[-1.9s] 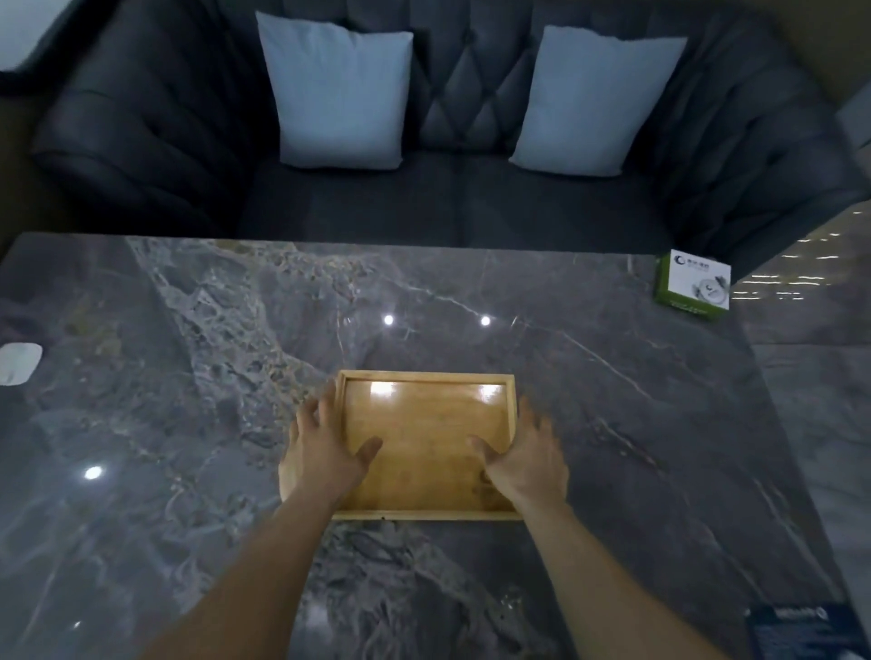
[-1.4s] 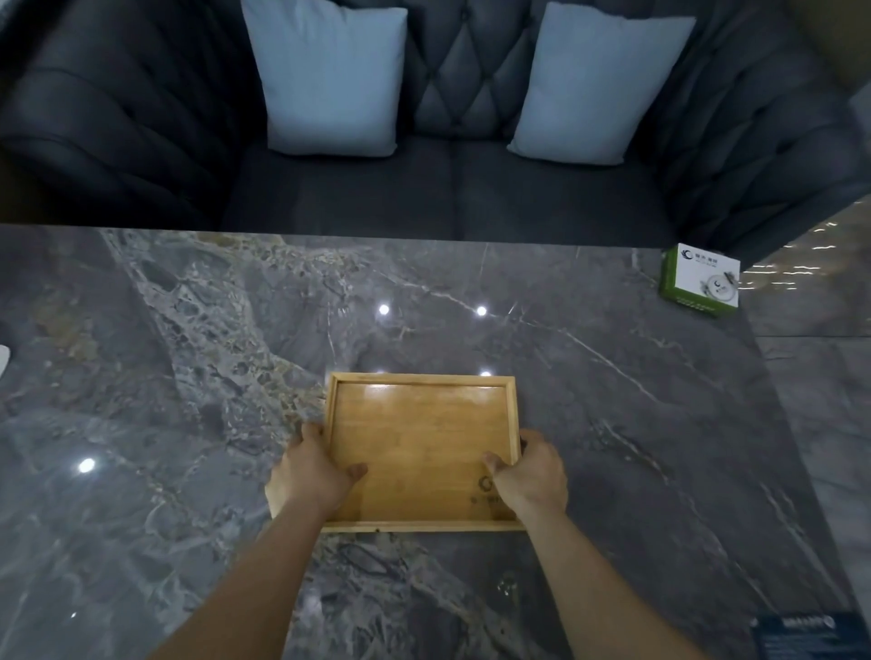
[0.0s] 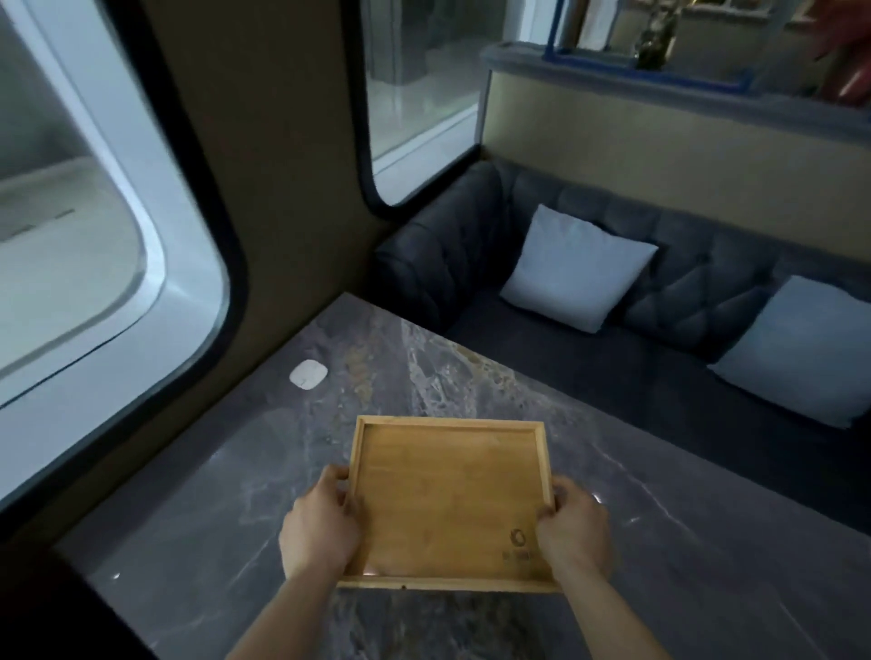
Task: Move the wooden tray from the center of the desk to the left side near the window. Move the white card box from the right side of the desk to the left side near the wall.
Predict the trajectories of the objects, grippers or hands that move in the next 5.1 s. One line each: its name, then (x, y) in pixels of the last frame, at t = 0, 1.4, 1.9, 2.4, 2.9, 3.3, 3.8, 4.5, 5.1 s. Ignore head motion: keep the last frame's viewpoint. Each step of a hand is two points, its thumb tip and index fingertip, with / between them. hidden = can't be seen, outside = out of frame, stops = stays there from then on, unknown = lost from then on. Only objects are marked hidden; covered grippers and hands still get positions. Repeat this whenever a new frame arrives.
wooden tray: (450, 501) (276, 415) (275, 416) (275, 412) (276, 413) (287, 399) stops
left hand: (350, 496)/(352, 478) (222, 447)/(206, 448) (251, 433)/(209, 434) (285, 443)/(245, 404) (285, 443)/(245, 406) (297, 403)/(268, 367) (486, 423)/(461, 374) outside outside
right hand: (552, 507)/(539, 487) (300, 364)/(314, 344) (284, 403)/(303, 351) (305, 423)/(303, 360) (305, 423)/(304, 359) (311, 405)/(336, 355) (512, 448)/(551, 401) outside outside

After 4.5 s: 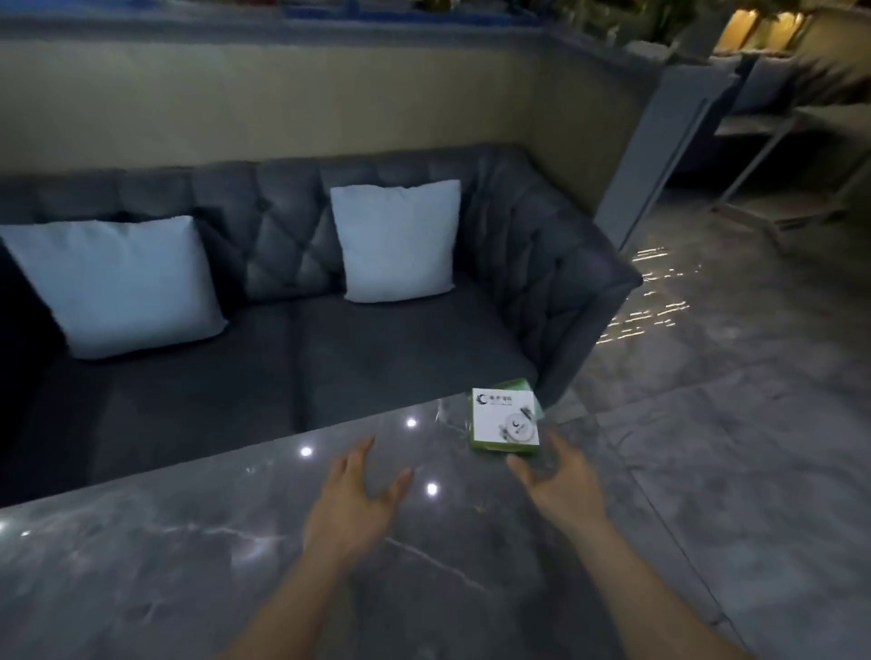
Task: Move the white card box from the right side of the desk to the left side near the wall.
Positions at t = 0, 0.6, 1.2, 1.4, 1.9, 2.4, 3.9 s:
white and green card box: (504, 419) (504, 417) (478, 424) (438, 432) (152, 509) outside outside
left hand: (409, 466)/(369, 430) (493, 420)/(462, 404) (465, 435)/(445, 412) (422, 446)/(401, 421) (111, 547)/(83, 514) outside outside
right hand: (500, 460)/(532, 438) (515, 426)/(532, 415) (494, 441)/(504, 430) (452, 449)/(467, 433) (195, 521)/(208, 496) outside outside

